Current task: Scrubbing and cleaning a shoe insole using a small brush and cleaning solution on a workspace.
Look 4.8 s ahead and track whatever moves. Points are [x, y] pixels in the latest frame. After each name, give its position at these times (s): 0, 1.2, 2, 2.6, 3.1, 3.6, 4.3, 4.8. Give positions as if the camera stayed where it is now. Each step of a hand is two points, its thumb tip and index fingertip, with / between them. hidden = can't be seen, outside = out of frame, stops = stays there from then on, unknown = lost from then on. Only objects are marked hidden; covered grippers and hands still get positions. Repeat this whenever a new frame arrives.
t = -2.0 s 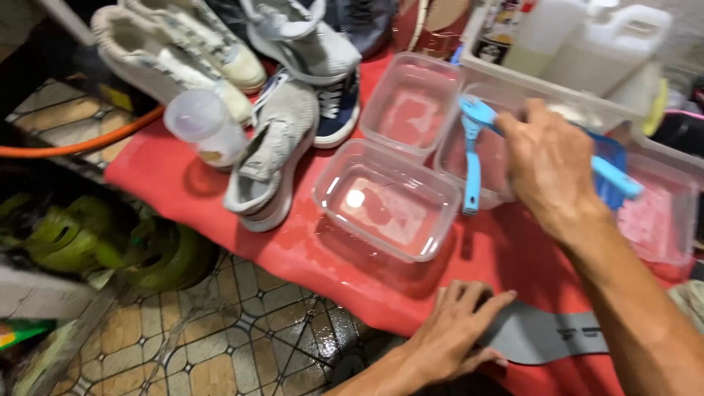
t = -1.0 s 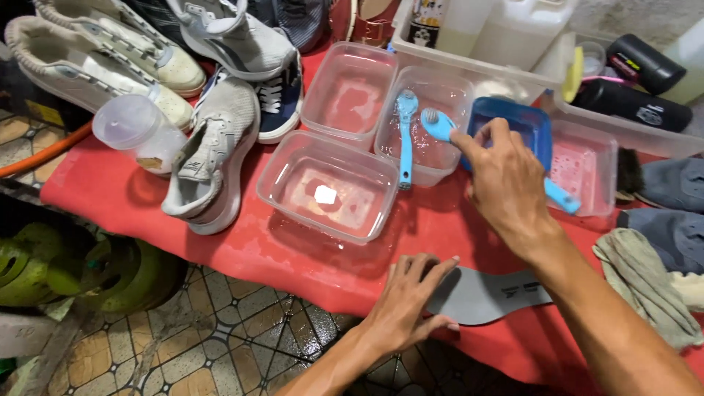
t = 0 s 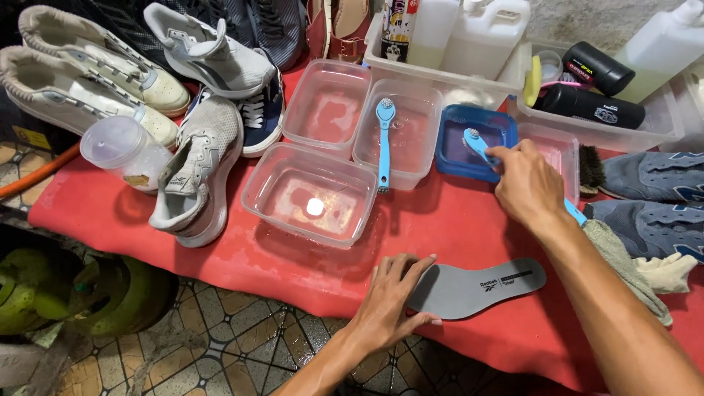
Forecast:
light blue long-handled brush: [525, 176] [528, 173] [565, 325] [591, 311] [602, 302] [590, 298] [614, 293] [589, 293]
right hand: [514, 173]/[490, 151] [510, 166]/[488, 152] [546, 309]/[540, 274] [546, 305]/[519, 267] [515, 280]/[520, 269] [498, 292]/[506, 286] [523, 268]/[535, 267] [499, 277]/[510, 281]

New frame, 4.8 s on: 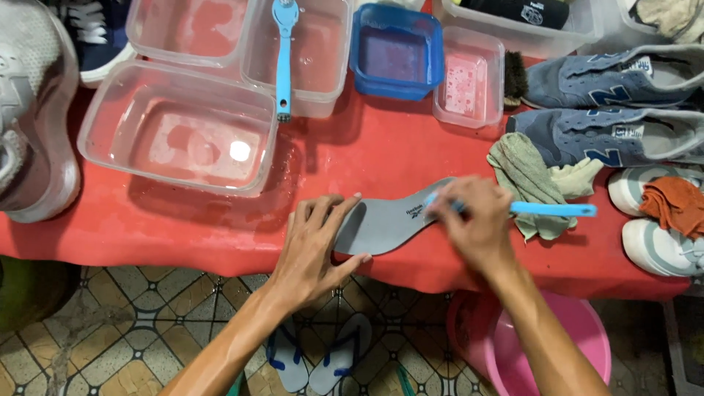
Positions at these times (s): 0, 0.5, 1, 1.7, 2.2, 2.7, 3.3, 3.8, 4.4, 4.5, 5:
light blue long-handled brush: [510, 207] [488, 208] [504, 205] [525, 200] [485, 203] [502, 203] [495, 223] [542, 219] [532, 214] [511, 211] [491, 198]
right hand: [426, 203]/[437, 206] [400, 215]/[414, 211] [415, 197]/[425, 194] [437, 178]/[449, 177] [399, 215]/[410, 207] [413, 201]/[423, 198] [410, 227]/[417, 225] [454, 187]/[466, 192] [444, 196]/[452, 200] [421, 212]/[432, 206] [406, 207]/[414, 203]

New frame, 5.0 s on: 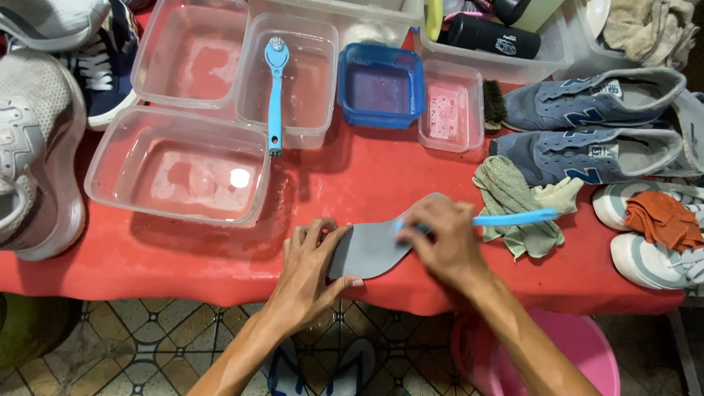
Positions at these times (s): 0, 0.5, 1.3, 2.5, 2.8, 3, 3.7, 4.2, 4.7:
light blue long-handled brush: [475, 221] [497, 216] [516, 217] [482, 233] [470, 243] [500, 234] [486, 232] [510, 230] [524, 218]
right hand: [395, 231]/[403, 228] [413, 206]/[424, 203] [431, 195]/[447, 196] [393, 226]/[405, 227] [385, 248]/[396, 244] [413, 227]/[425, 222] [402, 247]/[411, 237] [425, 226]/[434, 220] [438, 198]/[451, 197]

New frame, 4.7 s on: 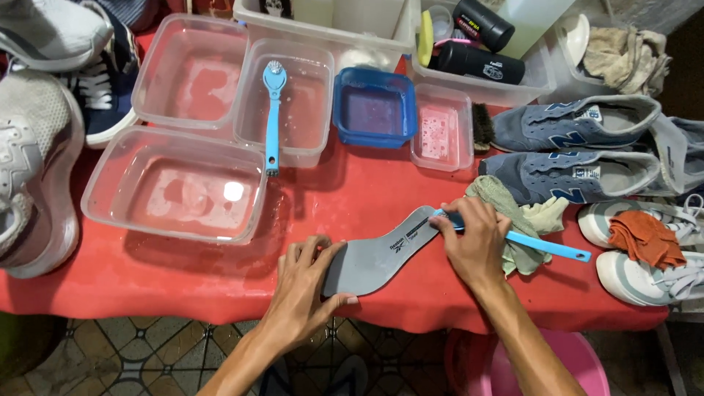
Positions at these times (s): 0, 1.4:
light blue long-handled brush: [513, 236] [500, 222]
right hand: [430, 216]/[442, 216] [417, 210]/[430, 209]

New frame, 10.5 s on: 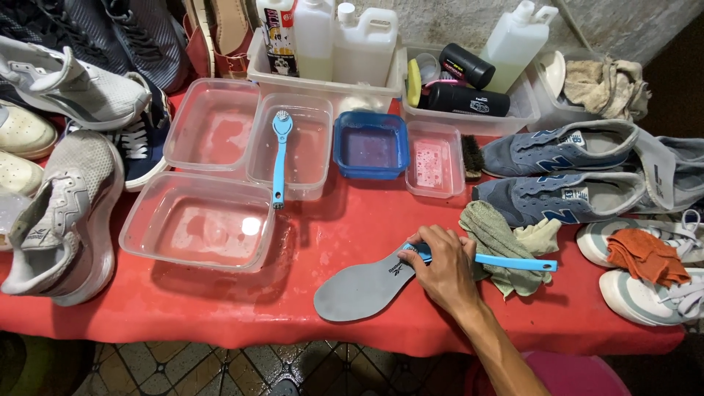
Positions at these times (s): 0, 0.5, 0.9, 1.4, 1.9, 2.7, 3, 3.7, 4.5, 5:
light blue long-handled brush: [480, 259] [445, 262] [471, 255] [431, 271] [407, 281] [417, 274] [404, 273] [396, 274] [404, 269] [420, 268]
right hand: [402, 255]/[410, 248] [372, 280]/[383, 274] [392, 250]/[401, 247] [357, 289]/[366, 282] [331, 307]/[341, 298] [338, 286]/[347, 275] [328, 291]/[337, 288] [324, 292]/[330, 291] [327, 290]/[336, 275] [343, 271]/[353, 255]

